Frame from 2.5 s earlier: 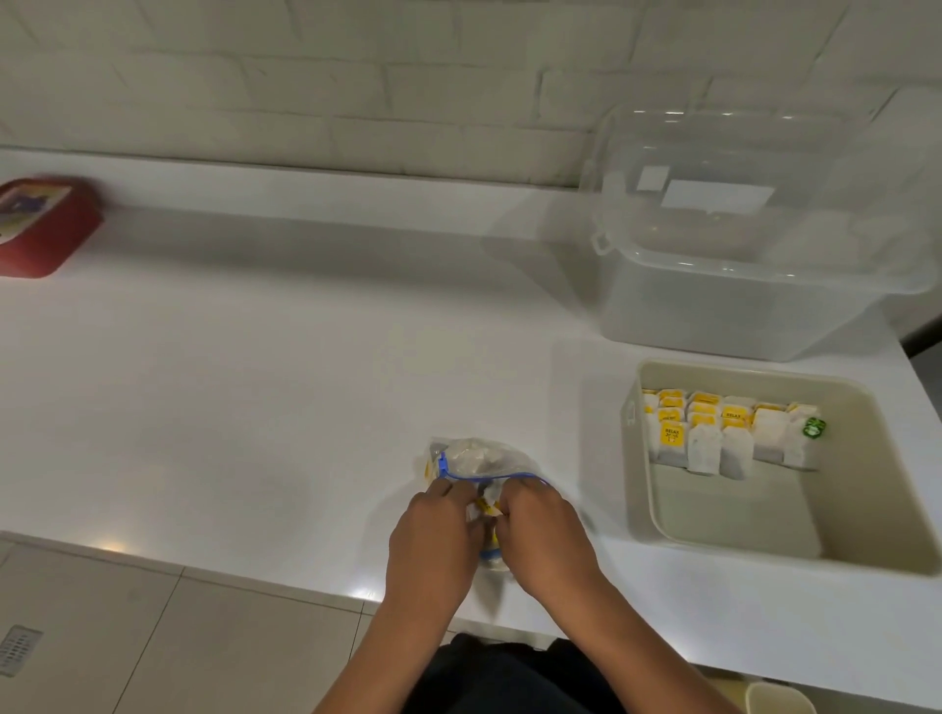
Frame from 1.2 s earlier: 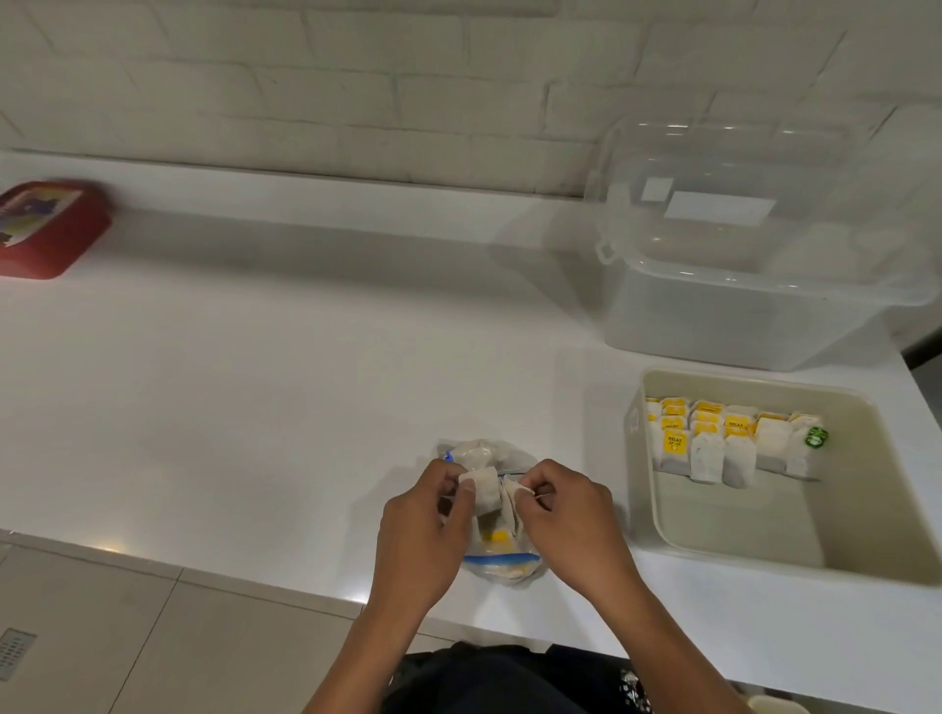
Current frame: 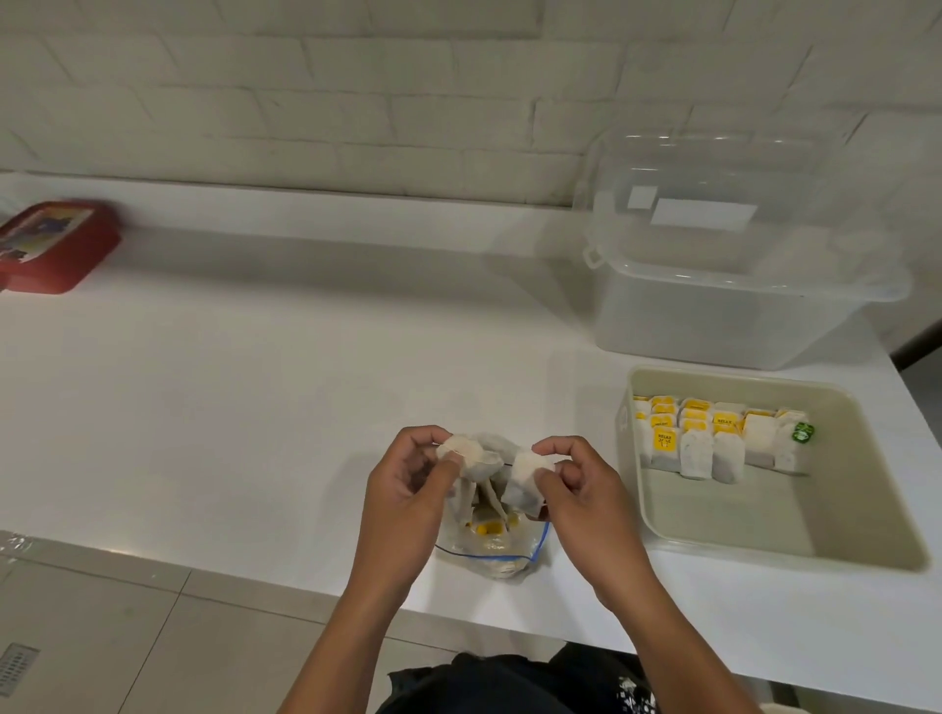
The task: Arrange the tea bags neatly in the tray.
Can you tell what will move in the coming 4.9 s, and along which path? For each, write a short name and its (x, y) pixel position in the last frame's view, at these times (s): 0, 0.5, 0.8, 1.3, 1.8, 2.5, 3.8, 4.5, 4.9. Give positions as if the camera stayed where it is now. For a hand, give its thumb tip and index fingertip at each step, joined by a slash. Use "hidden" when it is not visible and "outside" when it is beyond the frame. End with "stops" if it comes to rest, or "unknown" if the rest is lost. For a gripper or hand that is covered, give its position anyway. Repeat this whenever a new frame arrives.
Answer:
white tea bag with yellow tag: (468, 456) (477, 476) (468, 489) (464, 504) (464, 498) hidden (740, 443) (719, 457) (718, 450)
white tea bag with yellow tag: (525, 481) (511, 479) (487, 490) (491, 504) (503, 488) (549, 453) (774, 440) (764, 476) (758, 490)
left hand: (455, 457)/(457, 444) (464, 479)/(472, 468) (469, 494)/(479, 472) (459, 487)/(468, 455) (453, 479)/(466, 457) (545, 454)/(557, 442) (753, 446)/(770, 441) (731, 452)/(751, 442) (721, 451)/(723, 440)
right hand: (540, 471)/(534, 453) (509, 477)/(489, 456) (501, 485)/(496, 494) (505, 494)/(509, 503) (520, 482)/(522, 490) (564, 457)/(561, 459) (763, 448)/(787, 450) (752, 470)/(770, 464) (755, 483)/(760, 482)

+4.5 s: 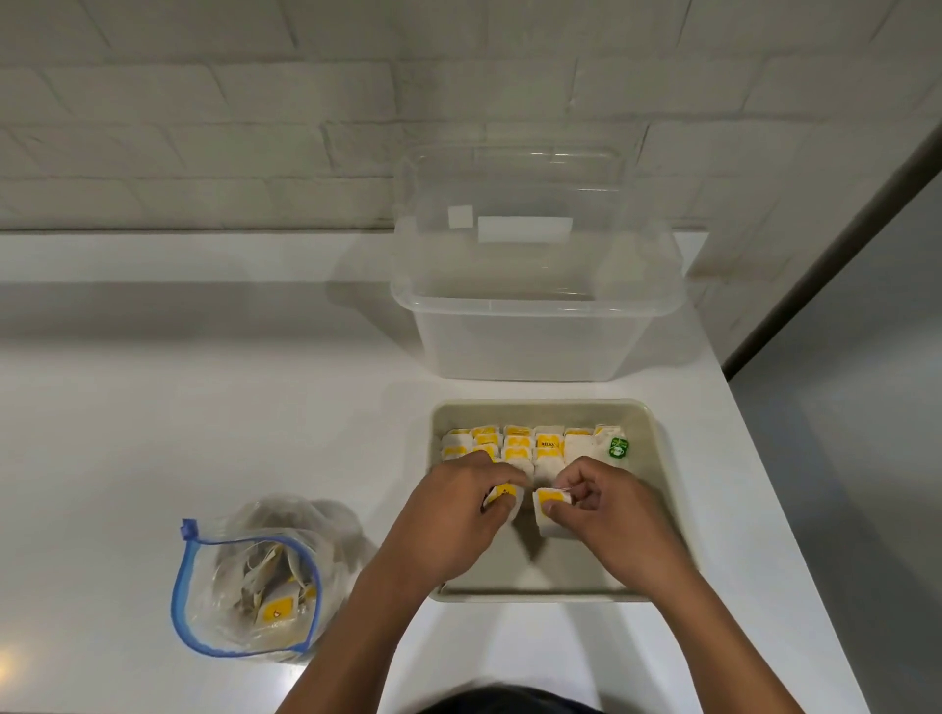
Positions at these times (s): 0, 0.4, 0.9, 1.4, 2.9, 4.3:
white tea bag with yellow tag: (505, 498) (500, 492) (481, 481) (492, 486) (524, 486) (613, 479)
white tea bag with yellow tag: (552, 511) (559, 521) (567, 502) (577, 496) (582, 478) hidden
left hand: (516, 491)/(537, 477) (505, 492)/(505, 480) (481, 473)/(492, 461) (491, 479)/(505, 471) (525, 477)/(525, 473) (612, 461)/(604, 441)
right hand: (543, 505)/(556, 498) (557, 513)/(560, 513) (575, 493)/(572, 498) (599, 480)/(590, 474) (587, 498)/(572, 489) (643, 522)/(660, 543)

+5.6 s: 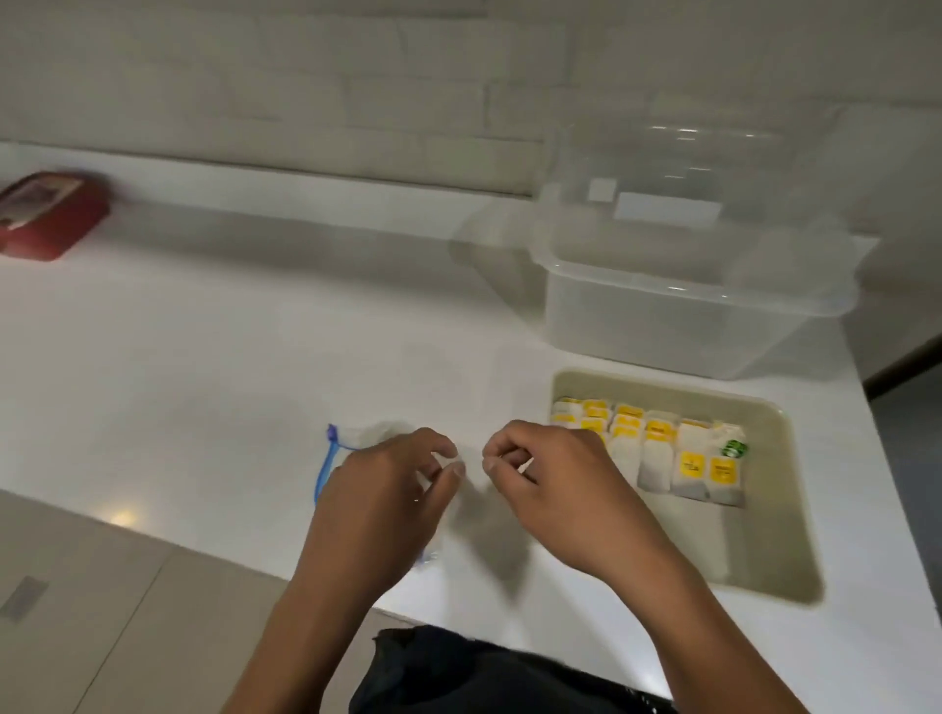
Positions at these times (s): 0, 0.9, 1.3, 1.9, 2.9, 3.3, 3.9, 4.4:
white tea bag with yellow TEA tag: hidden hidden (388, 468) (368, 456) (511, 437) (581, 452) (540, 429) (537, 428)
plain white tea bag: hidden hidden (388, 474) (385, 474) (548, 447) (635, 466) (599, 472) (569, 475)
left hand: (457, 465)/(457, 458) (385, 472)/(371, 444) (380, 460)/(383, 462) (360, 456)/(362, 464) (497, 435)/(498, 439) (566, 453)/(578, 440) (526, 426)/(536, 427) (528, 425)/(534, 428)
right hand: (490, 459)/(484, 466) (411, 481)/(433, 457) (410, 477)/(416, 493) (414, 478)/(408, 486) (554, 449)/(557, 422) (624, 456)/(620, 462) (595, 470)/(600, 474) (569, 466)/(580, 479)

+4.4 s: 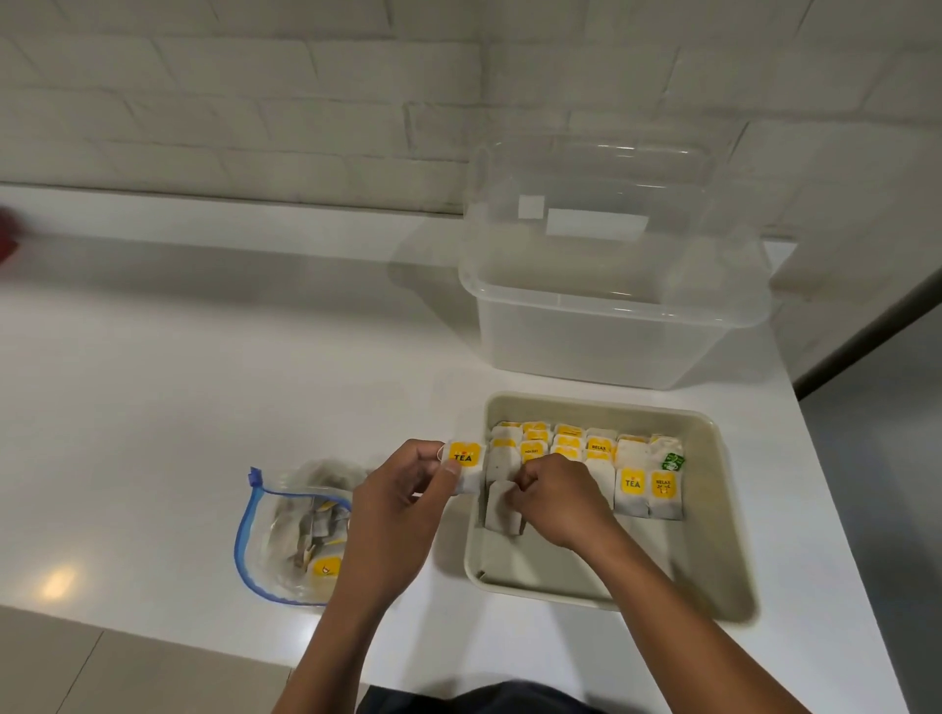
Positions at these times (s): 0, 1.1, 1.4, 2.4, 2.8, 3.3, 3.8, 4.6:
white tea bag with yellow TEA tag: (464, 464) (470, 465) (471, 466) (549, 529) (538, 505) (534, 492) stops
plain white tea bag: (503, 508) (503, 486) stops
left hand: (455, 461)/(460, 464) (460, 461)/(465, 464) (462, 462)/(465, 465) (485, 465)/(488, 453) (484, 475)/(490, 461) stops
right hand: (511, 494)/(521, 507) (520, 505)/(514, 509) (510, 499)/(497, 487) (545, 515)/(548, 523) (541, 490)/(542, 498) (540, 476)/(543, 487) (556, 502)/(547, 510) (535, 510)/(520, 504)

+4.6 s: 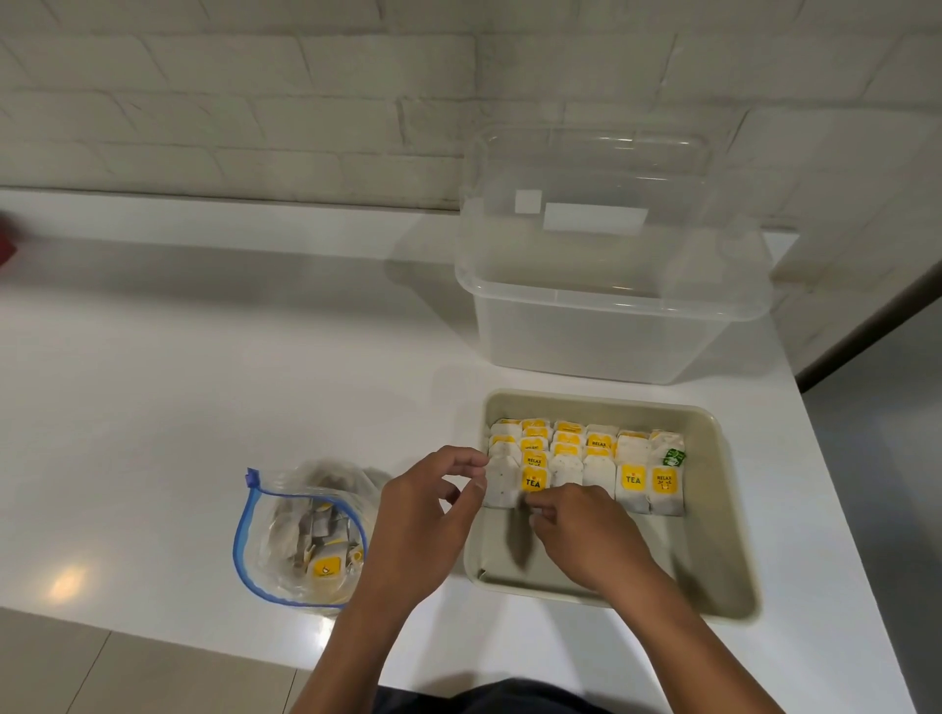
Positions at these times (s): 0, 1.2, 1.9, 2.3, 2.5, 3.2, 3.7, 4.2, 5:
white tea bag with yellow tag: hidden hidden hidden (313, 581) (307, 566) (328, 568) (331, 573) (332, 535) (331, 546)
white tea bag with yellow tag: hidden hidden hidden hidden hidden (295, 550) (287, 533) (284, 530) (266, 544)
left hand: (480, 478)/(488, 464) (318, 522)/(325, 506) (308, 568)/(319, 529) (296, 568)/(309, 526) (297, 577)/(307, 523) (279, 548)/(285, 554) (268, 533)/(276, 537) (266, 524)/(280, 524) (277, 541)/(284, 527)
right hand: (534, 508)/(519, 502) (355, 512)/(343, 519) (335, 554)/(333, 548) (325, 562)/(331, 567) (322, 553)/(321, 564) (321, 560)/(334, 539) (328, 577)/(320, 561) (335, 528)/(311, 519) (324, 544)/(313, 549)

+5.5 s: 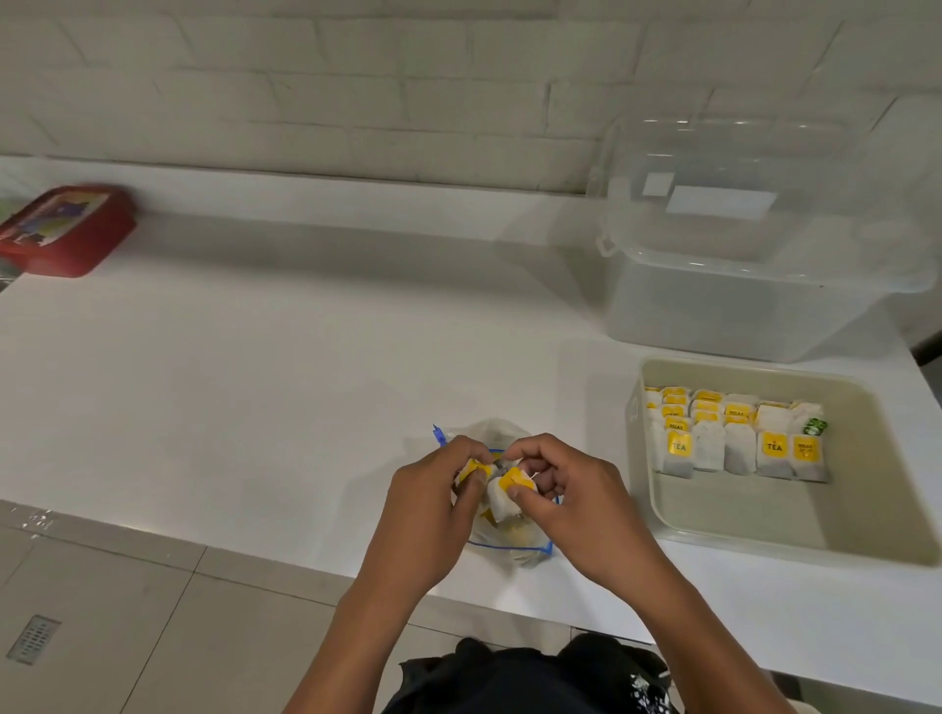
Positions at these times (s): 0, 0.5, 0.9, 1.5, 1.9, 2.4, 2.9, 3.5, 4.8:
white tea bag with yellow tag: (509, 492) (589, 462) (716, 429) (775, 448) (722, 486) (715, 464) (711, 459) hidden (753, 447)
white tea bag with yellow tag: (473, 473) (531, 451) (651, 429) (714, 420) (700, 422) (685, 428) (684, 430) (745, 438) (749, 464)
left hand: (482, 471)/(496, 458) (545, 449)/(582, 450) (690, 427)/(696, 430) (719, 417)/(737, 408) (710, 417)/(722, 384) (698, 423)/(699, 409) (694, 428)/(699, 415) (750, 441)/(737, 428) (703, 419)/(710, 413)
right hand: (510, 489)/(501, 462) (581, 462)/(585, 404) (709, 426)/(728, 372) (778, 440)/(792, 446) (730, 479)/(739, 479) (720, 455)/(731, 458) (720, 447)/(724, 448) (753, 445)/(743, 437) (761, 473)/(774, 473)

